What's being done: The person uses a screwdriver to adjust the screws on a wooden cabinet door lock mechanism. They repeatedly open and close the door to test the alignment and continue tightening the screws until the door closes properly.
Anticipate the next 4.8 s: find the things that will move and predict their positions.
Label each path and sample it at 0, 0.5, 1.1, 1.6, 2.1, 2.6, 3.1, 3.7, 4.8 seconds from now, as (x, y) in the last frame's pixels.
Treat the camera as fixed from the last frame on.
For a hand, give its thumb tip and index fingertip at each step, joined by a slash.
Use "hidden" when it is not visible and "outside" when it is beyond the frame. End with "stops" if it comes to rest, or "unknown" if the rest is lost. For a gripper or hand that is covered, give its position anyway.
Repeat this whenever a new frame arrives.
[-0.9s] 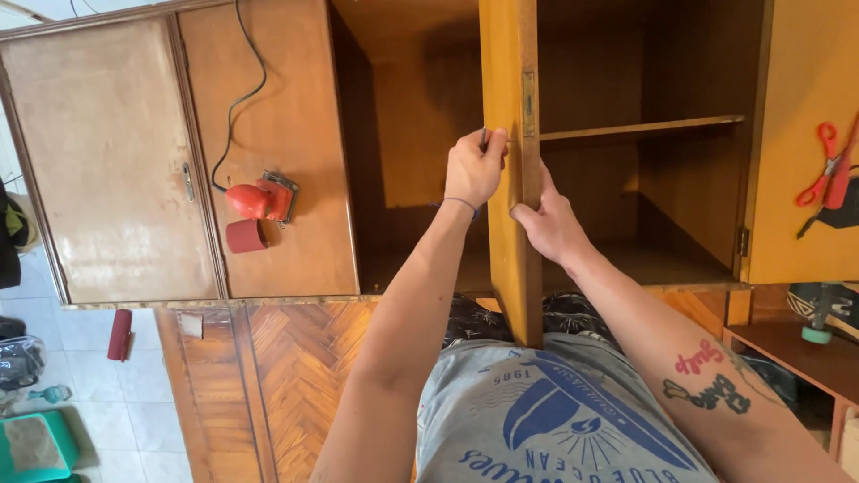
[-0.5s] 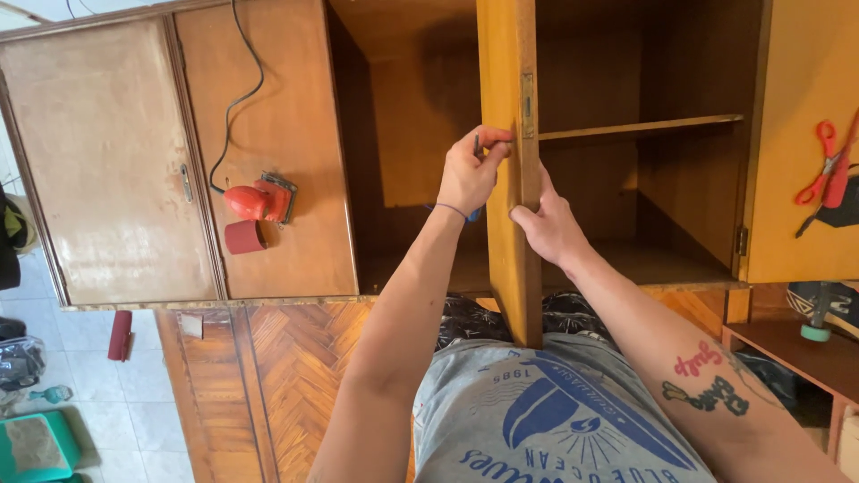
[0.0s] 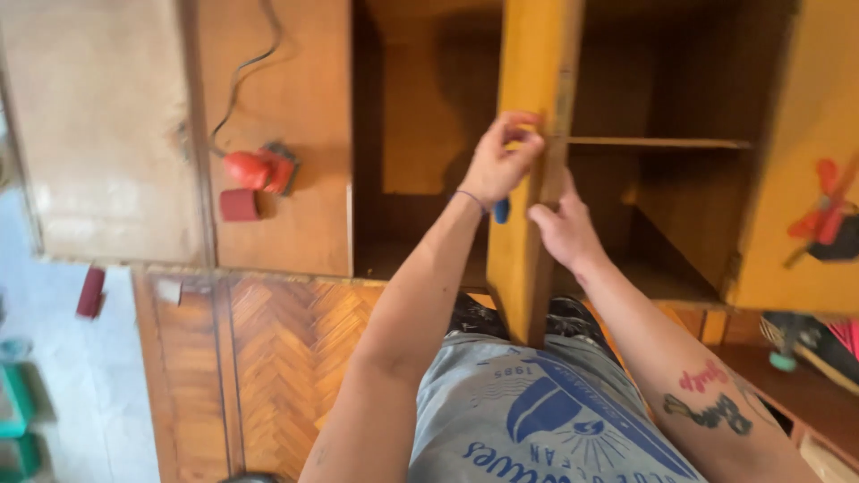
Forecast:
wooden cabinet door with lock: (534, 148) (537, 161) (539, 150) (545, 154) (562, 173) (595, 178) (604, 181) (559, 182) (485, 136)
blue-handled screwdriver: (501, 208) (504, 177) (509, 134) (476, 219) (368, 278) (339, 273) (335, 277) hidden hidden
small metal screw: hidden hidden hidden (513, 145) hidden hidden hidden (318, 228) (318, 228)
left hand: (531, 132)/(532, 132) (527, 121)/(514, 149) (525, 123)/(522, 157) (499, 151)/(501, 163) (365, 239)/(363, 237) (325, 239)/(324, 237) (319, 241)/(314, 241) (348, 234)/(346, 230) (474, 277)/(455, 228)
right hand: (526, 209)/(540, 157) (530, 211)/(533, 162) (528, 214)/(529, 172) (528, 209)/(531, 168) (555, 217)/(562, 176) (595, 222)/(603, 191) (603, 222)/(611, 190) (546, 207)/(551, 174) (470, 168)/(469, 172)

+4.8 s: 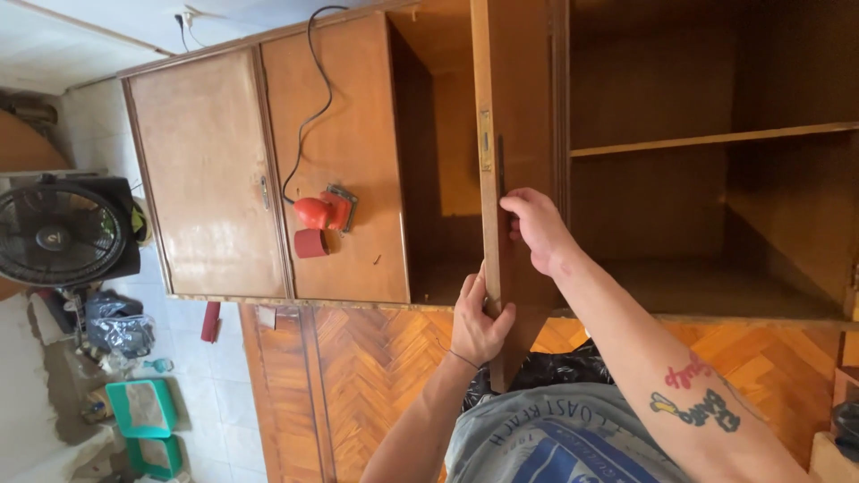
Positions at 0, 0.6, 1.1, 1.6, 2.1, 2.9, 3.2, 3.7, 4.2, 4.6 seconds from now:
wooden cabinet door with lock: (514, 168) (522, 169) (566, 179) (598, 174) (486, 186) (499, 195) (501, 149) stops
blue-handled screwdriver: hidden hidden hidden (622, 309) (403, 334) (394, 291) (475, 284) (646, 269) outside hidden
left hand: (510, 308)/(489, 260) (511, 310)/(493, 265) (592, 318)/(557, 258) (649, 323)/(607, 254) (457, 284)/(440, 279) (427, 252)/(414, 253) (447, 280)/(444, 278) (648, 319)/(630, 310) outside outside
right hand: (499, 201)/(501, 204) (520, 196)/(508, 200) (580, 189)/(589, 155) (636, 179)/(632, 151) (526, 278)/(516, 243) (558, 381)/(558, 358) (594, 401)/(596, 378) outside outside outside

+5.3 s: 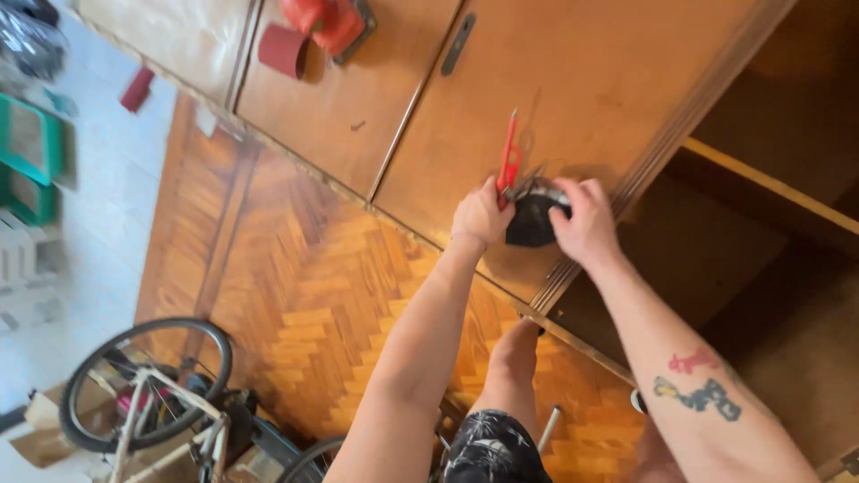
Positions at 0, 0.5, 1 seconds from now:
red scissors and red tool: (509, 161) (521, 174) (560, 199)
left hand: (516, 210)/(499, 201) (524, 222)/(504, 199) (611, 362)/(597, 343)
right hand: (554, 214)/(556, 187) (750, 422)/(767, 387) outside

